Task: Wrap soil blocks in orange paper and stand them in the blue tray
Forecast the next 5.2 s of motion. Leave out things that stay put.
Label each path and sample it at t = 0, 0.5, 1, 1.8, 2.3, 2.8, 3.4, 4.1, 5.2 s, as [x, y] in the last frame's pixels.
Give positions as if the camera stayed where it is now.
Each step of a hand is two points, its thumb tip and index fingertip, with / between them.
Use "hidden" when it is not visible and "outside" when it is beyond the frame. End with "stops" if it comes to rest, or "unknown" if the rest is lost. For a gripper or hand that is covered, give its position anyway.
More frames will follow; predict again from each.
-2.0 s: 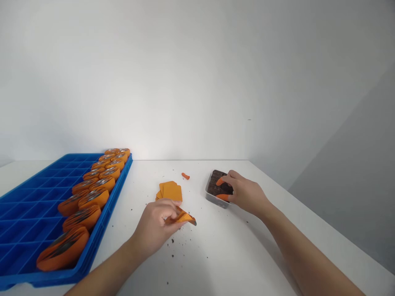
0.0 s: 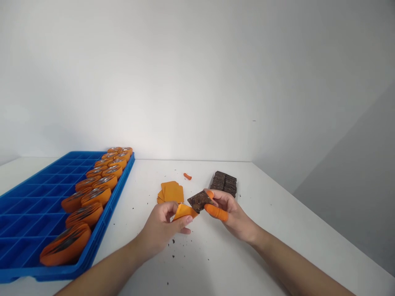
orange paper sleeve: [185, 212] [185, 216] [185, 218] [183, 214] [178, 214] [180, 211] [182, 214] [184, 218] [178, 220]
flat dark soil block: [202, 197] [198, 203] [201, 210] [196, 207] [190, 209] [190, 208] [189, 207] hidden hidden
left hand: [193, 215]/[187, 219] [199, 225]/[189, 217] [198, 229]/[184, 215] [194, 224]/[181, 210] [185, 218]/[172, 201] [181, 214]/[178, 201] [189, 223]/[180, 206] [194, 229]/[188, 213] [188, 219]/[192, 221]

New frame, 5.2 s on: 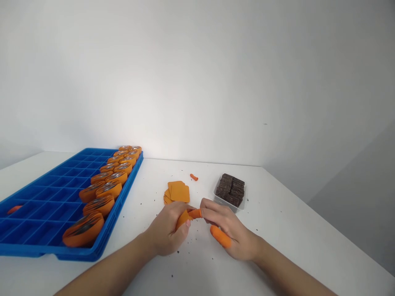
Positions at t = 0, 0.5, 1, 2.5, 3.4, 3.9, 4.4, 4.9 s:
orange paper sleeve: [184, 218] [190, 223] [189, 211] [188, 211] [190, 204] [190, 208] [196, 225] [64, 193]
left hand: [194, 218]/[198, 221] [188, 228]/[190, 211] [191, 213]/[189, 206] [197, 225]/[186, 206] [194, 213]/[187, 205] [193, 211]/[192, 204] [194, 225]/[200, 226] [53, 196]/[48, 200]
right hand: [209, 226]/[192, 223] [197, 223]/[197, 220] [204, 211]/[205, 217] [196, 225]/[198, 214] [203, 207]/[202, 202] [199, 204]/[202, 208] [217, 197]/[206, 203] [208, 200]/[200, 206]

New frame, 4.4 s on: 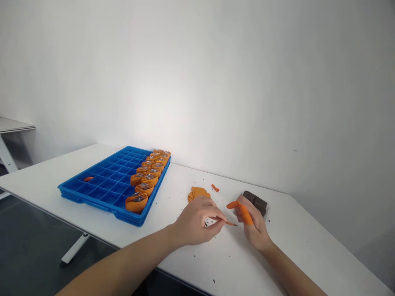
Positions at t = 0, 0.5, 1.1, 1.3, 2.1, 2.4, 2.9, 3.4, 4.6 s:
orange paper sleeve: [223, 220] [132, 175] [135, 178] [136, 176] stops
left hand: [222, 220]/[226, 222] [128, 175]/[123, 177] [136, 176]/[127, 182] [137, 174]/[127, 181] [140, 178]/[128, 186] [140, 179]/[131, 185] [143, 177]/[133, 178] [140, 177]/[133, 180] [137, 174]/[134, 182]
right hand: [241, 205]/[229, 210] [232, 207]/[223, 212] [232, 208]/[221, 212] [232, 209]/[222, 214] [230, 211]/[217, 210] [230, 210]/[219, 211] [229, 211]/[219, 215] [228, 212]/[218, 217] [224, 212]/[215, 215]

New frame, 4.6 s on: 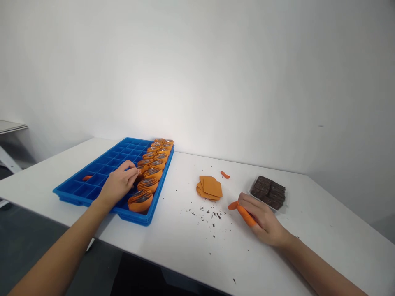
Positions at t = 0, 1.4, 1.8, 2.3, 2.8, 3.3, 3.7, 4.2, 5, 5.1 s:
left hand: [137, 171]/[135, 179] [139, 172]/[140, 176] [139, 172]/[140, 173] [138, 171]/[134, 174] [138, 171]/[139, 171] [139, 171]/[139, 171] [139, 172]/[133, 178] [133, 174]/[130, 173] [129, 172]/[134, 173] [130, 172]/[134, 176]

